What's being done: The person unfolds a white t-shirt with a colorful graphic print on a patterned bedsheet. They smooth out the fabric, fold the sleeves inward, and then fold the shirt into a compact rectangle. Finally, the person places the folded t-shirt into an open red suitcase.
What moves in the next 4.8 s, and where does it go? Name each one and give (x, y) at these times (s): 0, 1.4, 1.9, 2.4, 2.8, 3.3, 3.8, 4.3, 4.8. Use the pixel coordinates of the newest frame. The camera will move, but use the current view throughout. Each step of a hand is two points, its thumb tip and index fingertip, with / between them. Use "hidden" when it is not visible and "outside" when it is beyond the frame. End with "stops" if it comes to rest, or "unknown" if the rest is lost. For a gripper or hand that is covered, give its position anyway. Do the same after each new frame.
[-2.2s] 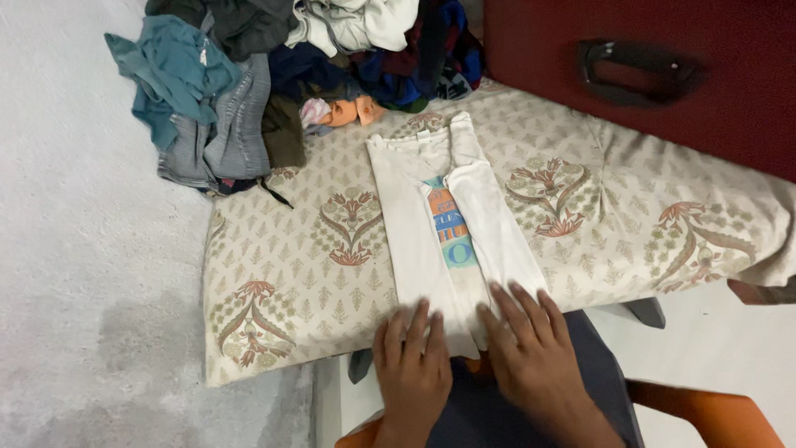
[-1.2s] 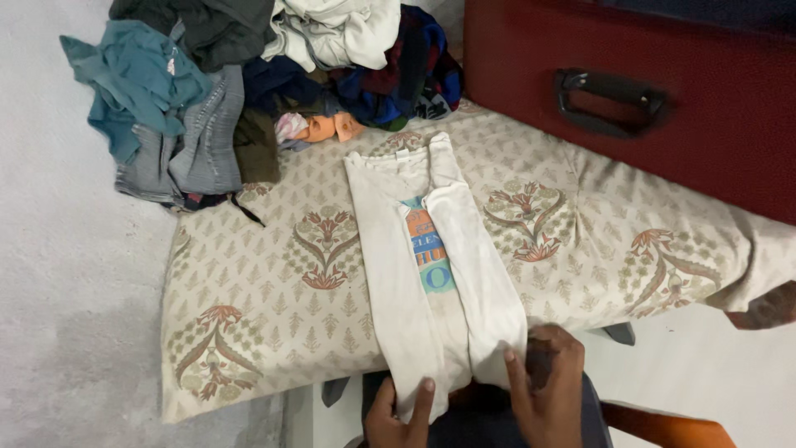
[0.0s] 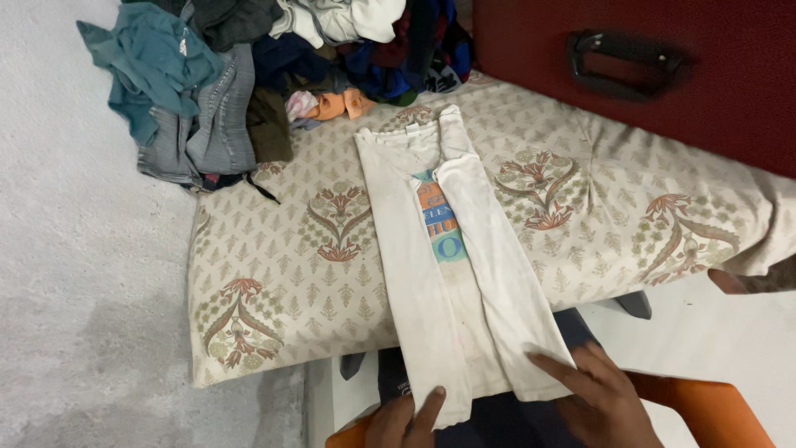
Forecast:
white t-shirt with colorful print: (455, 261) (454, 257) (456, 257) (455, 254) (458, 248) (444, 212) (442, 211) stops
left hand: (429, 404)/(429, 395) (452, 403)/(451, 384) (458, 389)/(472, 362) (450, 391)/(446, 377) (450, 347)/(448, 349) (404, 208)/(401, 205) (426, 224)/(415, 219) (428, 227)/(424, 217) (422, 210)/(398, 205)
right hand: (568, 406)/(539, 357) (563, 387)/(533, 354) (573, 389)/(522, 334) (570, 384)/(538, 348) (556, 352)/(533, 310) (477, 208)/(472, 198) (466, 222)/(466, 208) (470, 214)/(460, 202) (458, 201)/(457, 196)

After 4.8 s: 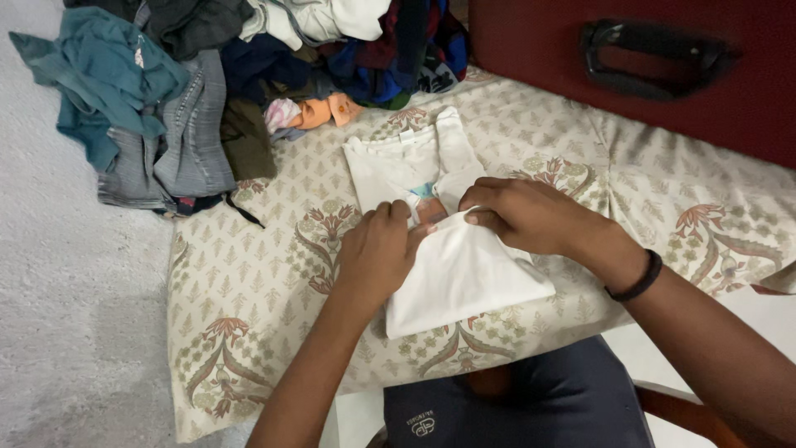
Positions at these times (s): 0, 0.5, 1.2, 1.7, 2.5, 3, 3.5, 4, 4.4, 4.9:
white t-shirt with colorful print: (445, 229) (446, 227) (435, 226) (435, 226) (435, 226) (431, 228) (447, 270) (459, 300) (446, 260) (448, 249)
left hand: (428, 230)/(401, 225) (420, 200)/(417, 205) (438, 296)/(404, 245) (444, 301)/(401, 246) (406, 349)/(404, 314) (419, 337)/(400, 310) (406, 385)/(402, 364) (425, 408)/(411, 400) (352, 219)/(353, 233) (362, 215)/(348, 218)
right hand: (469, 222)/(468, 214) (463, 222)/(460, 213) (460, 301)/(445, 244) (462, 306)/(447, 241) (509, 319)/(500, 273) (520, 313)/(492, 279) (571, 349)/(538, 309) (582, 352)/(549, 325) (459, 191)/(462, 191) (448, 179)/(453, 171)

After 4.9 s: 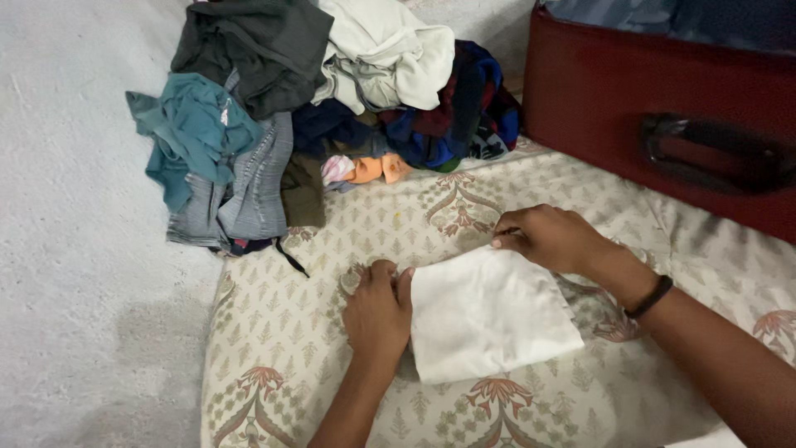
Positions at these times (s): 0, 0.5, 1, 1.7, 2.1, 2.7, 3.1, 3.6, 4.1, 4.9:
white t-shirt with colorful print: (490, 314) (475, 310) (475, 310) (474, 308) (474, 309) (476, 305) (478, 305) stops
left hand: (408, 271)/(392, 272) (461, 311)/(432, 272) (379, 291)/(376, 282) (395, 268)/(397, 281) (413, 298)/(395, 313) (411, 303)/(397, 324) (413, 263)/(397, 283) (405, 265)/(391, 272) (405, 266)/(398, 266) (462, 310)/(427, 268)
right hand: (495, 245)/(500, 236) (477, 312)/(478, 259) (512, 296)/(509, 253) (443, 285)/(437, 268) (444, 287)/(438, 271) (446, 285)/(442, 273) (445, 286)/(442, 274) (457, 276)/(446, 264) (546, 265)/(543, 253) (525, 282)/(539, 274)

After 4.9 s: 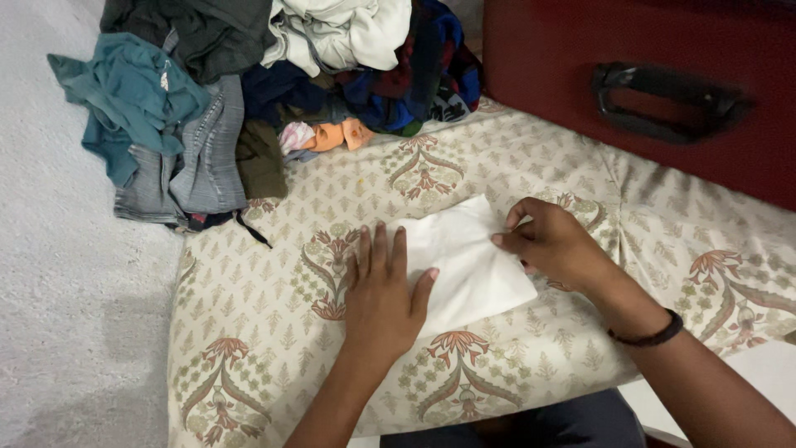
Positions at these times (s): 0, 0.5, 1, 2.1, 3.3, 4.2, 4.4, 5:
white t-shirt with colorful print: (453, 266) (449, 266) (445, 272) (445, 272) (459, 273) (458, 266) (460, 261) (515, 249)
left hand: (430, 272)/(396, 232) (450, 266)/(421, 228) (399, 230)/(388, 216) (428, 260)/(395, 228) (407, 242)/(385, 259) (393, 244)/(389, 239) (395, 243)/(390, 231) (439, 213)/(432, 205)
right hand: (493, 241)/(507, 234) (460, 244)/(461, 207) (444, 270)/(450, 222) (444, 275)/(455, 219) (473, 236)/(500, 222) (491, 210)/(489, 214) (504, 200)/(492, 211) (563, 194)/(543, 207)

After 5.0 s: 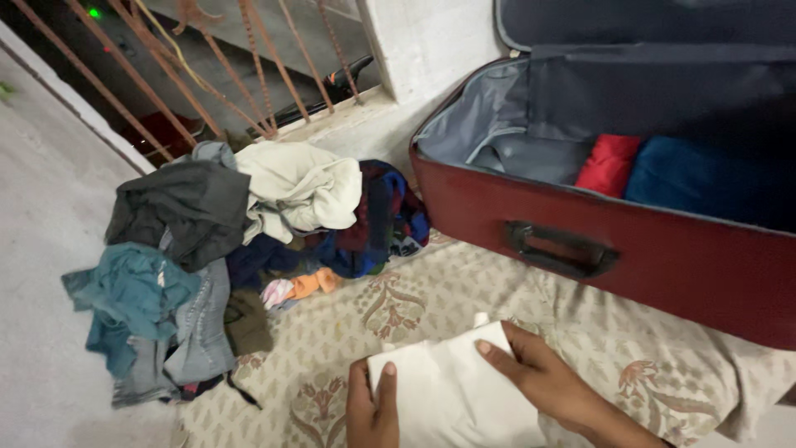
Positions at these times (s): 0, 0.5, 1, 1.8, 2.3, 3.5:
white t-shirt with colorful print: (455, 396) (530, 316) (557, 159) (543, 130) (529, 158) (534, 163)
left hand: (388, 367)/(383, 355) (443, 279)/(440, 267) (484, 113)/(484, 122) (503, 105)/(498, 109) (502, 110)/(499, 96) (509, 192)/(510, 168)
right hand: (481, 347)/(470, 355) (595, 249)/(567, 262) (616, 88)/(601, 111) (583, 94)/(585, 103) (572, 126)/(586, 115) (555, 175)/(543, 164)

